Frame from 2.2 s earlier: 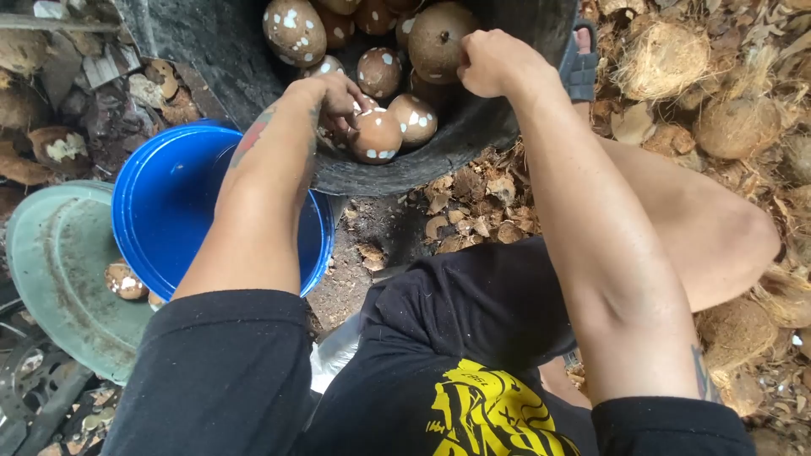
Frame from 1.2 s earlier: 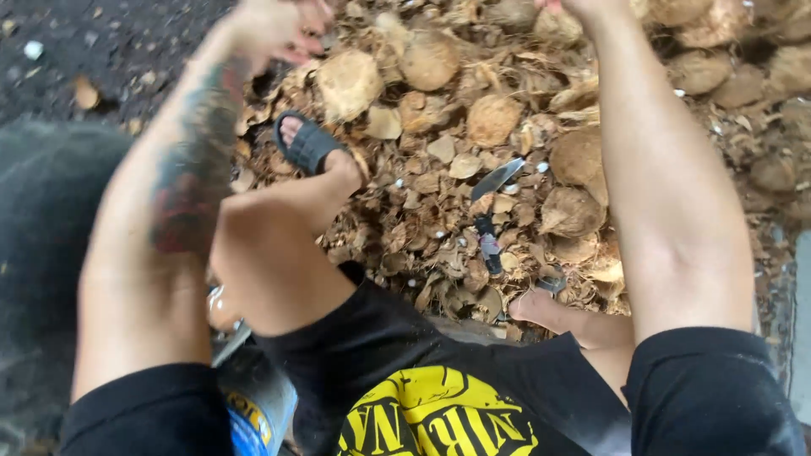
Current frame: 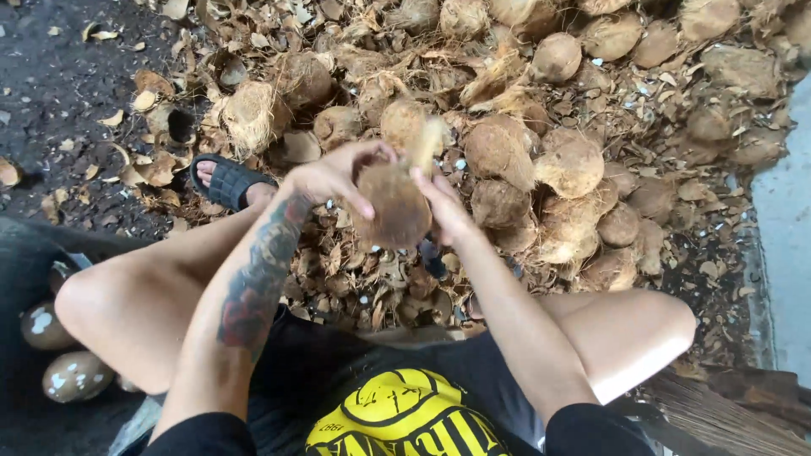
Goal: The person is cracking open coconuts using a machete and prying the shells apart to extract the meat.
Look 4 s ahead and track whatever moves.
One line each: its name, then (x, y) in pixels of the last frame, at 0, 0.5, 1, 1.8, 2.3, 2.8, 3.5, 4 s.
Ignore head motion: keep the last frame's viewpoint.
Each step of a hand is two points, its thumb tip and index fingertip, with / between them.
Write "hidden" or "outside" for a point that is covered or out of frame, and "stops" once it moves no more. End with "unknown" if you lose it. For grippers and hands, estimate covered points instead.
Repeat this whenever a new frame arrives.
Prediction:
brown coconut: (392, 206) (400, 239) (400, 253) (380, 222) (386, 223) (355, 221) (354, 230) (357, 234)
machete with dark handle: (431, 257) (431, 257) (431, 257) (431, 257) (431, 257) (410, 198) (507, 283) (432, 301)
tuft of coconut husk fiber: (427, 142) (416, 196) (419, 186) hidden hidden hidden hidden hidden
left hand: (374, 212)/(394, 155) (411, 260)/(389, 205) (419, 272)/(401, 214) (352, 205)/(384, 202) (352, 190)/(399, 201) (318, 193)/(374, 193) (323, 213)/(356, 210) (330, 215)/(355, 213)
right hand: (415, 169)/(432, 165) (394, 213)/(413, 200) (423, 192)/(419, 214) (554, 0)/outside (454, 156)/(453, 144) (412, 250)/(424, 238) (431, 324)/(438, 321) (408, 343)/(405, 355)

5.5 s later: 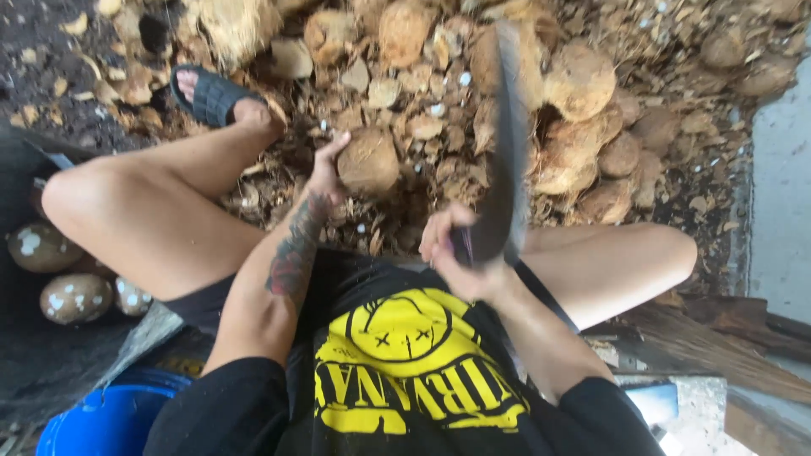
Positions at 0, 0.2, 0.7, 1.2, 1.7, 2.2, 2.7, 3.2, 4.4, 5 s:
brown coconut: (367, 162) (361, 157) (360, 147) (361, 141) (366, 149) (368, 153) (359, 138) (346, 134) (357, 140) (361, 139)
machete with dark handle: (503, 165) (405, 189) (436, 240) (477, 234) (482, 171) (408, 175) (428, 187) (395, 187) (419, 205) (428, 204)
left hand: (346, 126)/(369, 128) (344, 132)/(358, 129) (338, 127)/(353, 118) (337, 116)/(358, 118) (347, 119)/(370, 123) (356, 121)/(367, 114) (326, 115)/(354, 102) (309, 114)/(335, 108) (336, 117)/(350, 116) (333, 115)/(351, 115)
right hand: (425, 235)/(439, 249) (416, 241)/(422, 246) (414, 239)/(415, 246) (421, 229)/(423, 223) (429, 230)/(435, 243) (409, 252)/(412, 256) (429, 230)/(428, 231) (410, 234)/(413, 235) (414, 234)/(414, 240) (419, 240)/(420, 249)

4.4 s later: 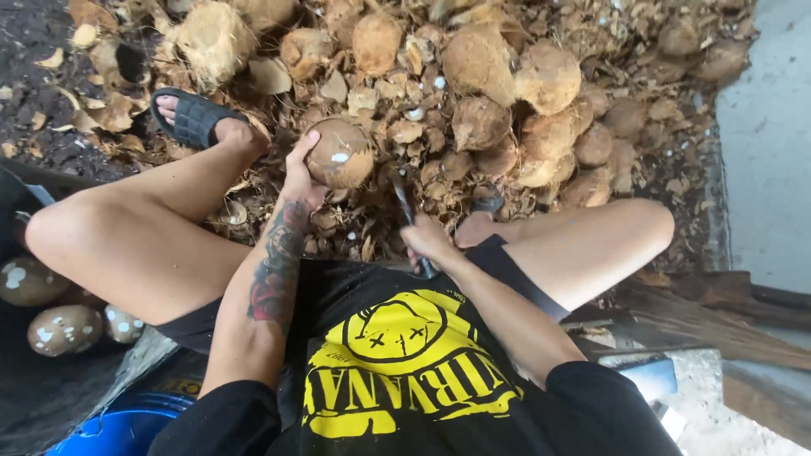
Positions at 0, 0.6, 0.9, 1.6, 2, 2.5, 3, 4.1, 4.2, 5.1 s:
machete with dark handle: (405, 206) (414, 205) (495, 245) (395, 184) (397, 150) (406, 205) (402, 197) (397, 198) (398, 212) (383, 185)
left hand: (317, 131)/(331, 130) (314, 129)/(332, 129) (319, 132)/(341, 136) (316, 129)/(335, 130) (305, 132)/(335, 131) (306, 131)/(335, 132) (312, 134)/(338, 137) (303, 139)/(330, 135) (308, 135)/(336, 131) (298, 129)/(330, 129)
right hand: (404, 238)/(405, 244) (410, 243)/(412, 252) (421, 226)/(418, 225) (411, 236)/(411, 238) (378, 220)/(386, 226) (408, 243)/(412, 252) (412, 240)/(414, 244) (404, 237)/(403, 229) (403, 242)/(405, 247) (395, 247)/(401, 242)

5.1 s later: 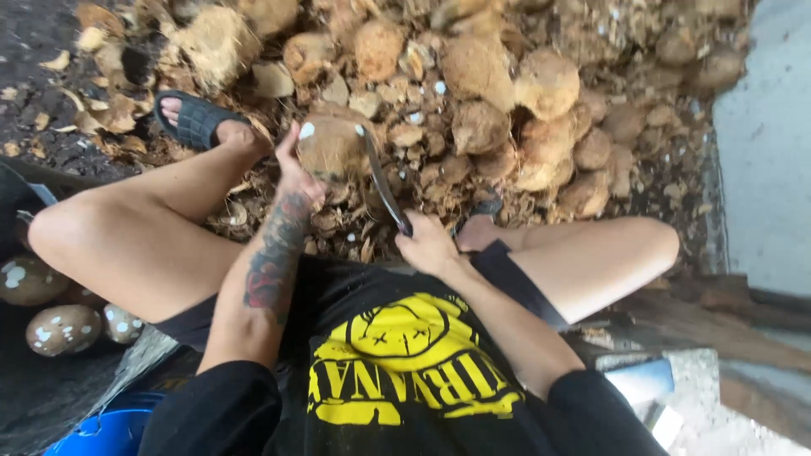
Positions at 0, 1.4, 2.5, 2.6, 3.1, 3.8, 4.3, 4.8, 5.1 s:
brown coconut: (333, 147) (342, 152) (337, 153) (338, 142) (337, 163) (341, 171) (337, 156) (344, 146) (327, 146)
machete with dark handle: (384, 185) (387, 190) (388, 196) (419, 180) (378, 195) (413, 222) (387, 192) (372, 185) (506, 196)
left hand: (301, 128)/(331, 128) (316, 133)/(332, 132) (310, 135)/(331, 132) (298, 128)/(319, 117) (323, 133)/(340, 139) (338, 145)/(340, 130) (333, 143)/(332, 123) (315, 130)/(333, 121) (312, 128)/(316, 116)
right hand: (396, 246)/(401, 242) (397, 249)/(400, 251) (395, 258)/(399, 259) (396, 268)/(407, 273) (403, 237)/(403, 220) (414, 244)/(411, 248) (422, 231)/(424, 240) (373, 244)/(374, 245) (400, 262)/(409, 275)

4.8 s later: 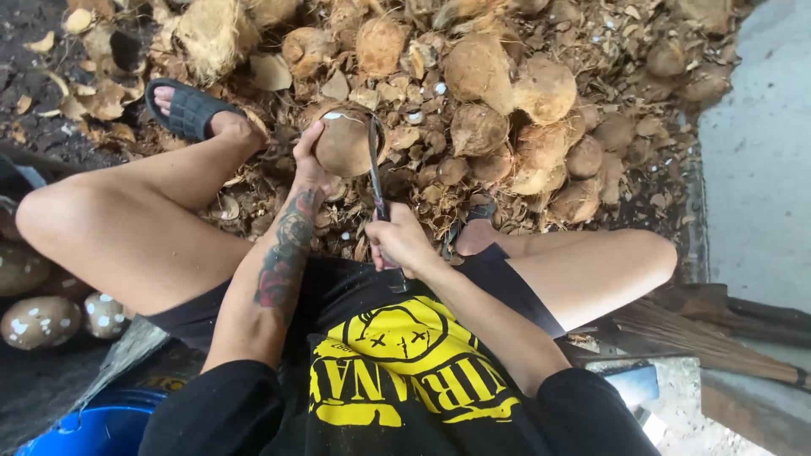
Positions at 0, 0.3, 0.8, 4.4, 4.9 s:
brown coconut: (347, 141) (331, 139) (346, 150) hidden hidden
machete with dark handle: (378, 180) (519, 195) (415, 173) (168, 451) (169, 447)
left hand: (319, 122)/(337, 115) (316, 120)/(320, 109) (321, 119)/(341, 116) unknown
right hand: (377, 239)/(377, 241) (409, 258)/(417, 271) (407, 265)/(412, 268) (232, 409)/(239, 402) (231, 409)/(239, 402)

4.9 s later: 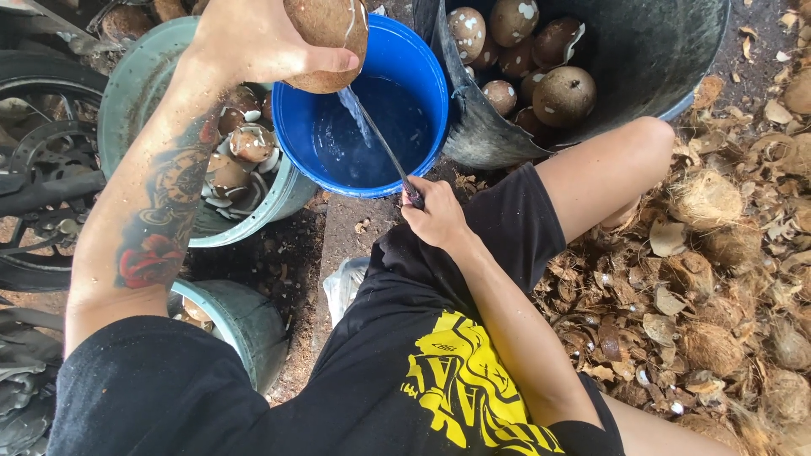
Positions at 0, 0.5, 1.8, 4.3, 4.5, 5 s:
brown coconut: hidden (328, 31) outside (608, 293) stops
machete with dark handle: (385, 148) (381, 154) (642, 145) (554, 348) (604, 374) (615, 353)
right hand: (406, 201)/(414, 210) (408, 208)/(409, 213) (526, 212)/(545, 208) (525, 342)/(523, 343) (571, 367)/(578, 368) (555, 353)/(560, 356)

